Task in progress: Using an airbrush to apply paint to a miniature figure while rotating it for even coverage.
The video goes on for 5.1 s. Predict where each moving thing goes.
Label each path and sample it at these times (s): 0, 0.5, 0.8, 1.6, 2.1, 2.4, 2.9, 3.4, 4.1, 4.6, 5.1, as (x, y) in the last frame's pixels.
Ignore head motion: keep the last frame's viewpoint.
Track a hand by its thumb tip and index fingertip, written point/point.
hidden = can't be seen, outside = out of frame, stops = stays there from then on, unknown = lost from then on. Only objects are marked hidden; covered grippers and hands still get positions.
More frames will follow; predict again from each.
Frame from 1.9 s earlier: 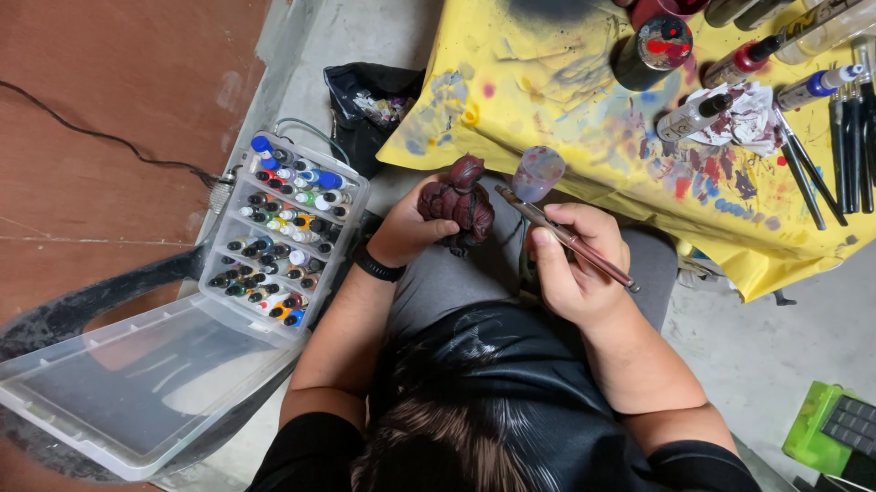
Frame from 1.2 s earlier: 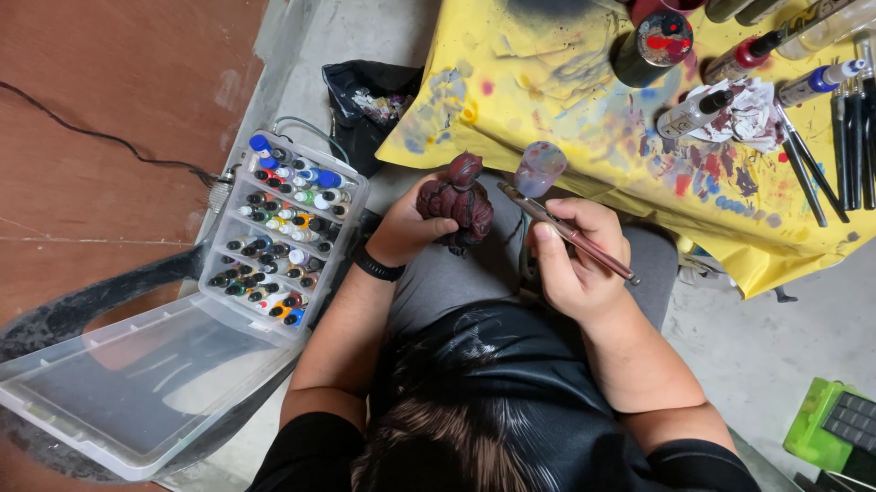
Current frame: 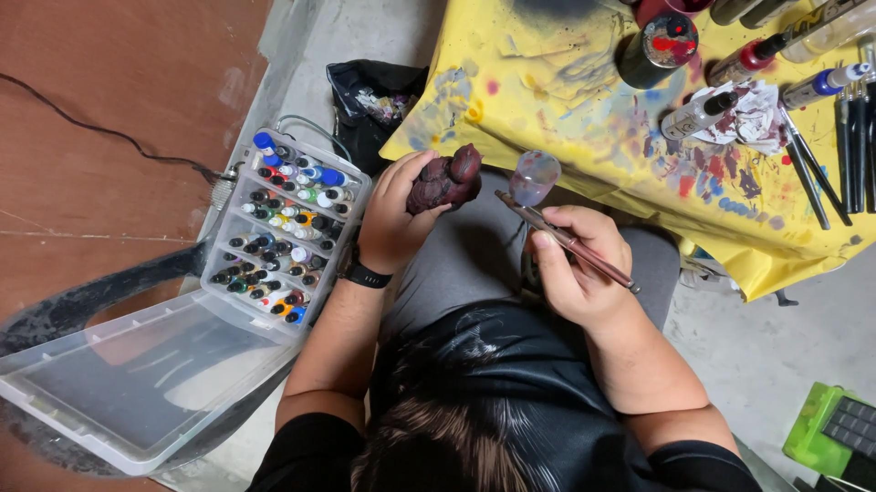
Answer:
dark red miniature figure: (445, 184) (442, 179) (442, 179) (442, 179) (439, 177) (430, 174) (431, 174) (431, 172) (429, 173) (441, 184) (441, 185)
left hand: (450, 197)/(431, 152) (447, 195)/(427, 151) (447, 193)/(426, 150) (448, 189)/(425, 149) (438, 180)/(425, 149) (408, 169)/(412, 145) (404, 169)/(413, 145) (404, 168)/(412, 143) (436, 183)/(414, 146) (448, 197)/(427, 151) (449, 197)/(428, 154)

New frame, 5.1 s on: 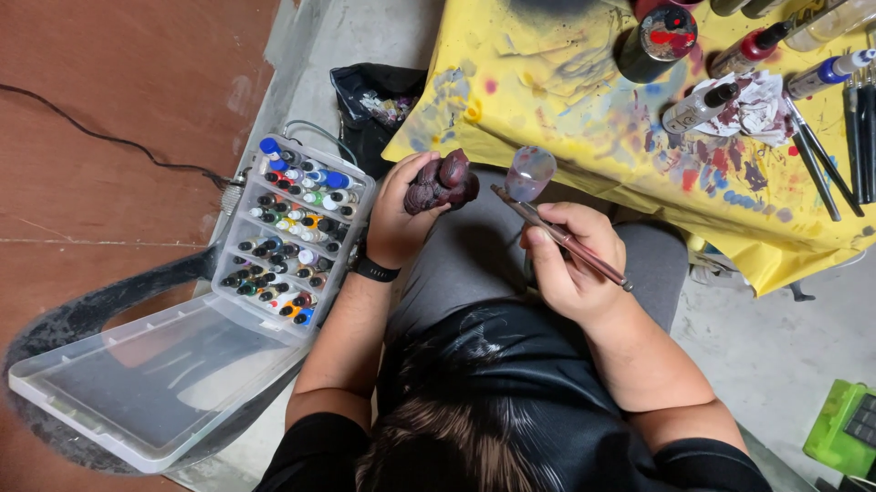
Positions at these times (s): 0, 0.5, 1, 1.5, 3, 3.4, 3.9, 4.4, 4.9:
dark red miniature figure: (442, 186) (429, 178) (424, 174) (416, 163) (426, 165) (425, 165) (423, 165) (396, 150) (382, 155)
left hand: (450, 197)/(428, 155) (425, 171)/(416, 147) (401, 168)/(410, 148) (391, 163)/(401, 136) (401, 157)/(415, 137) (399, 157)/(413, 138) (398, 159)/(412, 137) (367, 154)/(376, 124) (383, 166)/(362, 134)
right hand: (534, 228)/(544, 210) (547, 223)/(555, 200) (541, 224)/(549, 204) (545, 220)/(551, 196) (536, 216)/(547, 197) (539, 217)/(549, 198) (542, 216)/(553, 194) (543, 214)/(551, 191) (549, 213)/(558, 190)

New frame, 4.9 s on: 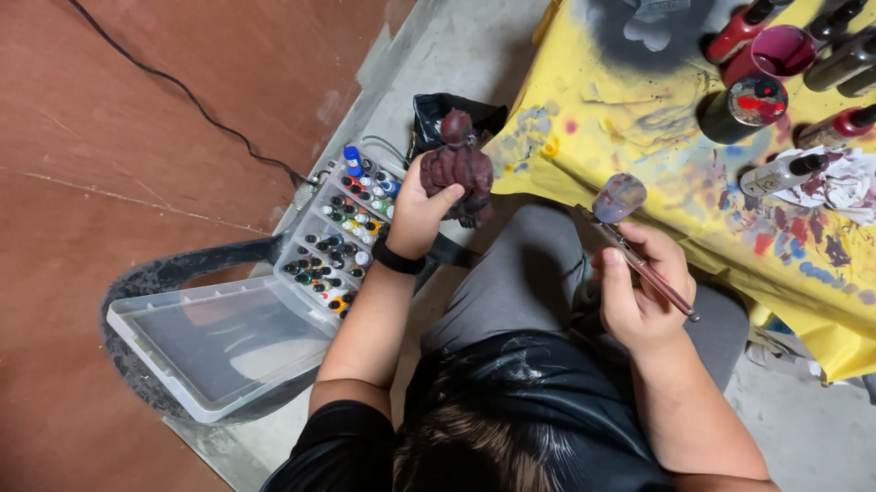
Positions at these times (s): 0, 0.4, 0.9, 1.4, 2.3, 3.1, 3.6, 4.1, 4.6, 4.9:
dark red miniature figure: (460, 174) (454, 196) (450, 201) (454, 200) (461, 198) (479, 207) (501, 208) (499, 208) (498, 199) (499, 200)
left hand: (459, 183)/(445, 153) (436, 189)/(464, 173) (401, 212)/(469, 175) (409, 195)/(487, 170) (430, 199)/(484, 175) (468, 188)/(495, 168) (476, 196)/(488, 174) stops
right hand: (617, 249)/(629, 229) (616, 246)/(629, 227) (616, 247)/(629, 228) (619, 247)/(632, 229) (623, 247)/(636, 229) (623, 248)/(637, 229) (630, 240)/(645, 220) (613, 248)/(625, 229) (614, 256)/(627, 237) (612, 257)/(629, 238)

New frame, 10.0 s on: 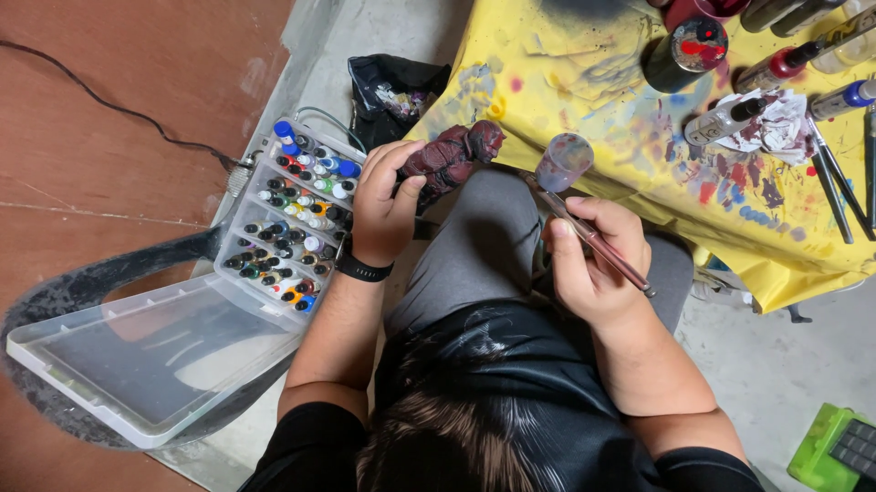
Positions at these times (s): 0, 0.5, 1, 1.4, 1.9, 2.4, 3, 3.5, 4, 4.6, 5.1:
dark red miniature figure: (446, 160) (449, 161) (446, 160) (448, 162) (448, 162) (449, 175) (450, 177) (451, 178) (450, 179) (458, 191) (458, 191)
left hand: (421, 169)/(422, 143) (425, 172)/(426, 145) (421, 169)/(423, 143) (424, 171)/(425, 145) (423, 171)/(426, 146) (420, 170)/(429, 143) (422, 172)/(432, 148) (422, 170)/(432, 147) (419, 168)/(430, 145) (435, 175)/(450, 156) (433, 176)/(448, 158)

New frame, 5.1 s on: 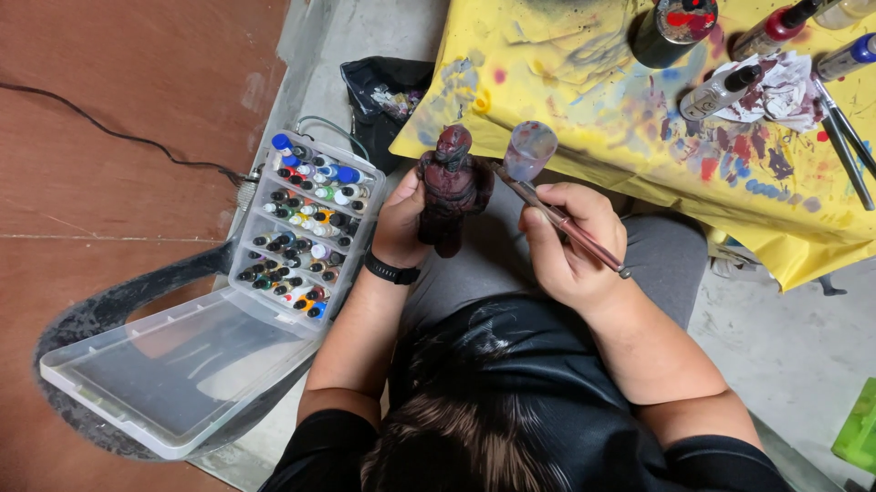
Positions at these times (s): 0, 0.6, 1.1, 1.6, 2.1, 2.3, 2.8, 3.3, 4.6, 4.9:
dark red miniature figure: (450, 189) (450, 189) (450, 189) (445, 189) (447, 191) (447, 191) (445, 192) (437, 196) (438, 202) (427, 204)
left hand: (424, 176)/(438, 156) (424, 176)/(438, 157) (425, 176)/(439, 158) (431, 173)/(448, 152) (413, 200)/(432, 180) (409, 203)/(429, 183) (400, 218)/(427, 195) (394, 230)/(429, 206) (408, 228)/(468, 205) (399, 227)/(463, 206)

